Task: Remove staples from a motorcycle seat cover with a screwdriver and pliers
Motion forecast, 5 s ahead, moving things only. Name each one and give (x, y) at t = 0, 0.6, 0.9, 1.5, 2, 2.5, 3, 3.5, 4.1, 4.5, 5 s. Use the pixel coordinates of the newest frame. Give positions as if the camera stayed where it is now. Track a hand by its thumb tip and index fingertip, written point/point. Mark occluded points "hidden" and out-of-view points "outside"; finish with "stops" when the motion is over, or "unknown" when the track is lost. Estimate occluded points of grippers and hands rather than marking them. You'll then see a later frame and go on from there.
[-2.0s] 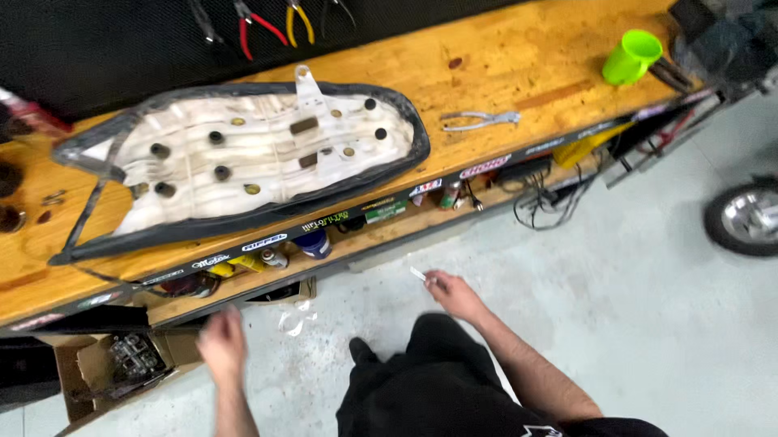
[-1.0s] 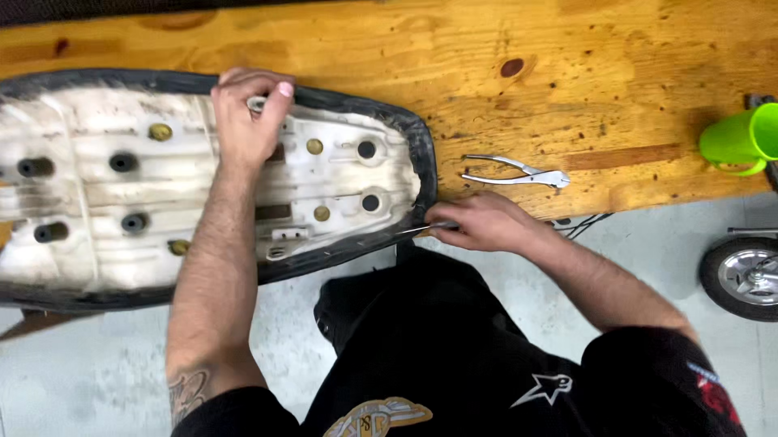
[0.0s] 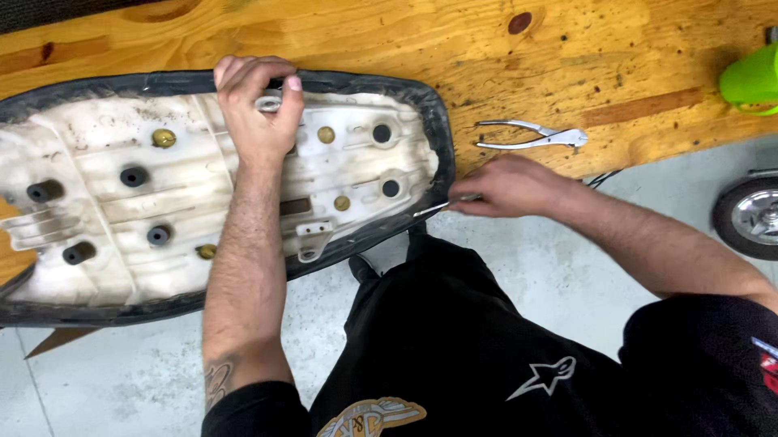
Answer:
small screwdriver with orange cap: (447, 204) (446, 192) (440, 192) (436, 205) (448, 214) (423, 271) (388, 266) (391, 257) (406, 249) (401, 248) (396, 244)
left hand: (295, 76)/(295, 79) (300, 73)/(293, 89) (298, 70)/(289, 90) (293, 71)/(290, 94) (297, 70)/(292, 92) (292, 80)/(282, 101) (289, 88)/(281, 108) (293, 86)/(281, 108) (291, 79)/(281, 105) (287, 93)/(277, 117) (282, 89)/(270, 113)
right hand: (452, 210)/(453, 203) (439, 201)/(457, 188) (439, 197)/(457, 182) (435, 202)/(468, 201) (452, 212)/(455, 202) (407, 288)/(411, 276) (354, 295)/(371, 291) (360, 273)/(383, 278) (398, 304)/(389, 284) (379, 289)/(389, 285) (362, 279)/(382, 279)

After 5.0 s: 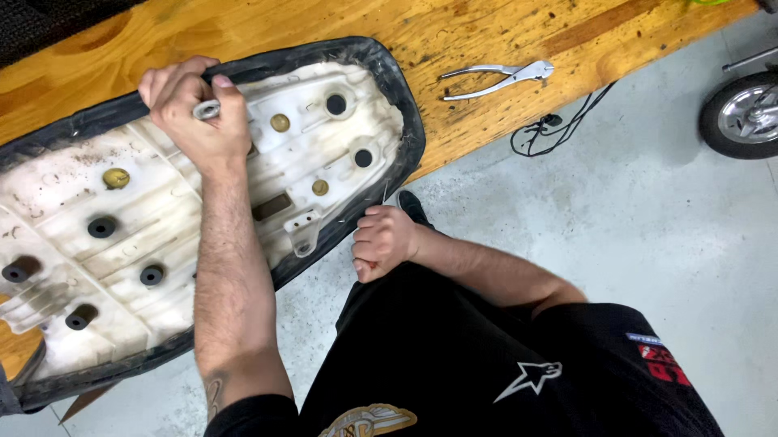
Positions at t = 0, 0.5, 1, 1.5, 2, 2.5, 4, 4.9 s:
motorcycle seat with white base and black cover: (160, 227) (160, 229) (156, 233) (157, 227) (157, 217) (158, 228) (146, 268) (155, 250)
small screwdriver with orange cap: (381, 216) (387, 212) (412, 201) (400, 190) (397, 191) (395, 199) (405, 193) (419, 190)
left hand: (220, 78)/(216, 109) (221, 76)/(217, 102) (216, 77)/(216, 95) (215, 77)/(211, 112) (218, 73)/(211, 112) (220, 86)/(212, 112) (239, 118)/(215, 145) (230, 94)/(208, 121)
right hand: (355, 258)/(376, 255) (379, 261)/(392, 255) (407, 243)/(410, 240) (391, 222)/(395, 230) (388, 234)/(398, 236) (379, 246)/(392, 241) (406, 189)/(398, 195) (413, 195)/(414, 191)

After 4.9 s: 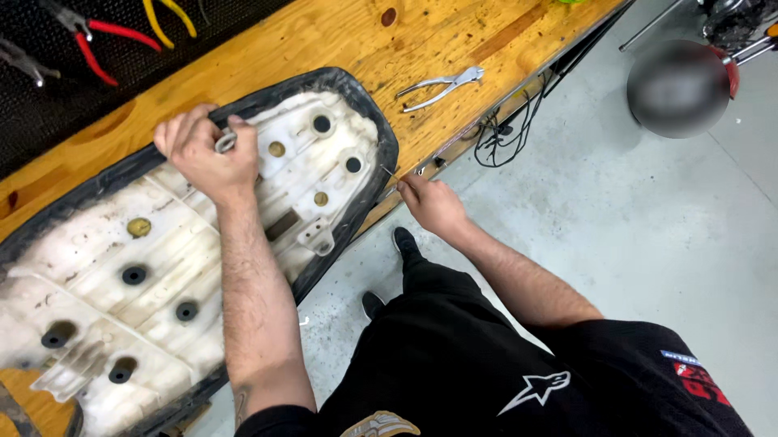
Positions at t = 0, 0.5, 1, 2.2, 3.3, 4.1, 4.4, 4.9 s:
motorcycle seat with white base and black cover: (188, 261) (194, 254) (196, 251) (197, 252) (200, 242) (199, 248) (189, 257) (190, 249)
small screwdriver with orange cap: (404, 183) (394, 174) (406, 160) (423, 131) stops
silver slip-joint pliers: (445, 87) (445, 87) (445, 87) (451, 68) (436, 179) (421, 155) (417, 154) (420, 161)
left hand: (238, 117)/(222, 144) (234, 115)/(222, 144) (227, 117)/(224, 138) (233, 117)/(225, 149) (236, 113)/(227, 145) (230, 113)/(223, 142) (228, 108)/(222, 139) (226, 104)/(221, 133)
right hand: (400, 187)/(399, 187) (392, 177)/(390, 176) (398, 164)/(403, 167) (441, 83)/(438, 99) (437, 171)/(432, 199) (452, 158)/(436, 150) (447, 159)/(432, 151) (434, 179)/(430, 183)

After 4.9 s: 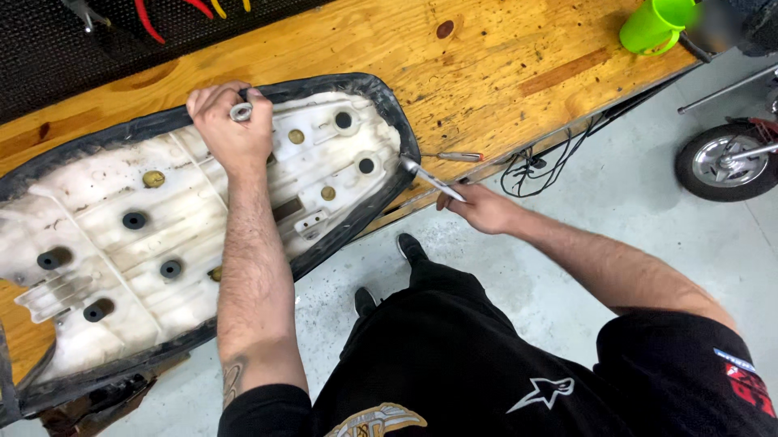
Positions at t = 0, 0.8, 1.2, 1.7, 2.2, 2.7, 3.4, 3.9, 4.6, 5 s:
silver slip-joint pliers: (438, 183) (427, 169) (423, 164) (411, 170) (418, 176) (418, 173) (465, 111) (471, 117) stops
left hand: (256, 90)/(246, 117) (253, 89)/(249, 112) (254, 88)/(250, 109) (251, 94)/(255, 100) (252, 93)/(254, 98) (249, 90)/(253, 98) (253, 92)/(255, 98) (251, 88)/(248, 108) stops
right hand: (448, 205)/(444, 208) (464, 170)/(438, 163) (461, 159)/(435, 158) (463, 161)/(425, 165) (439, 198)/(433, 185) (435, 196)/(432, 190) (469, 134)/(488, 126) (455, 161)/(463, 143) (448, 161)/(447, 157) (455, 159)/(450, 151)

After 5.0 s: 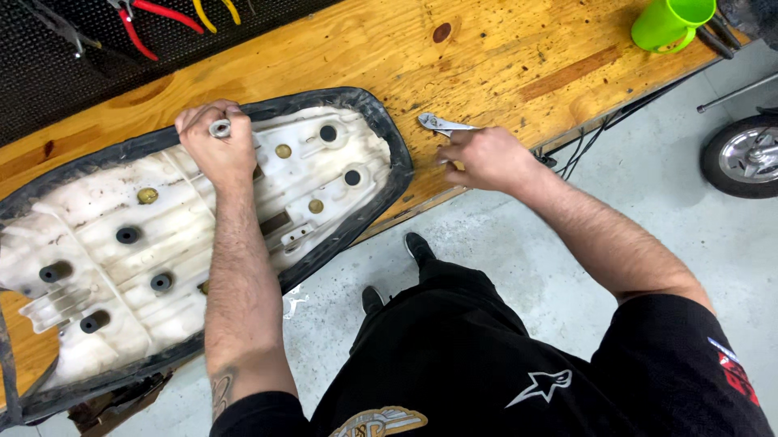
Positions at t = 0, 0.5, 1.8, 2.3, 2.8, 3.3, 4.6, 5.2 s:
small screwdriver with orange cap: (444, 164) (410, 169) (418, 174) (414, 161) (403, 168) (396, 141) (460, 107) (460, 107)
silver slip-joint pliers: (452, 127) (452, 127) (452, 127) (452, 127) (452, 127) (452, 127) (480, 129) (446, 158)
left hand: (236, 105)/(235, 128) (235, 106)/(235, 128) (234, 103)/(236, 124) (235, 105)/(238, 124) (232, 106)/(234, 127) (231, 106)/(234, 125) (386, 189)/(380, 171) (360, 171)/(356, 162)
right hand: (447, 170)/(443, 161) (423, 171)/(411, 165) (412, 177)/(421, 177) (409, 164)/(421, 172) (395, 192)/(396, 177) (383, 167)/(389, 136) (466, 160)/(473, 172) (472, 156)/(456, 153)

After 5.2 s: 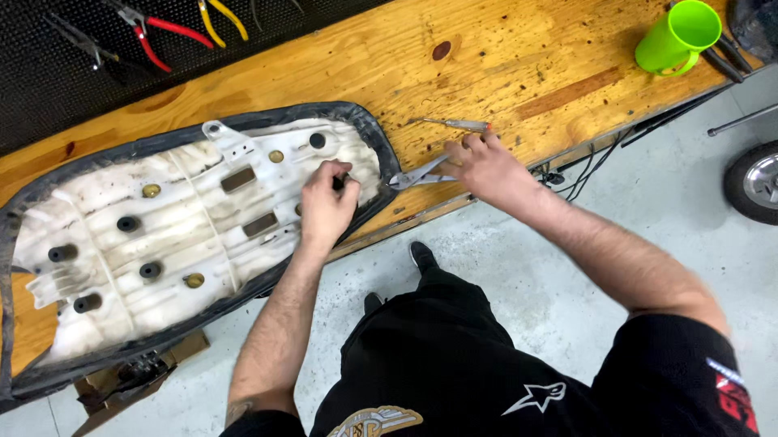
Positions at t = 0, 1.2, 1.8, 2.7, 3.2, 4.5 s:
motorcycle seat with white base and black cover: (180, 233) (175, 233) (158, 235) (173, 222) (239, 171) (175, 216)
silver slip-joint pliers: (428, 174) (417, 181) (406, 203) (452, 146) (439, 135) (436, 146)
left hand: (350, 181)/(348, 173) (349, 175)/(348, 173) (339, 216)/(346, 208) (350, 191)/(360, 192) (347, 207)/(362, 207) (290, 277)/(275, 262)
right hand: (462, 171)/(446, 168) (423, 201)/(426, 201) (441, 211)/(421, 201) (460, 177)/(466, 165) (437, 153)/(452, 143) (365, 157)/(373, 147)

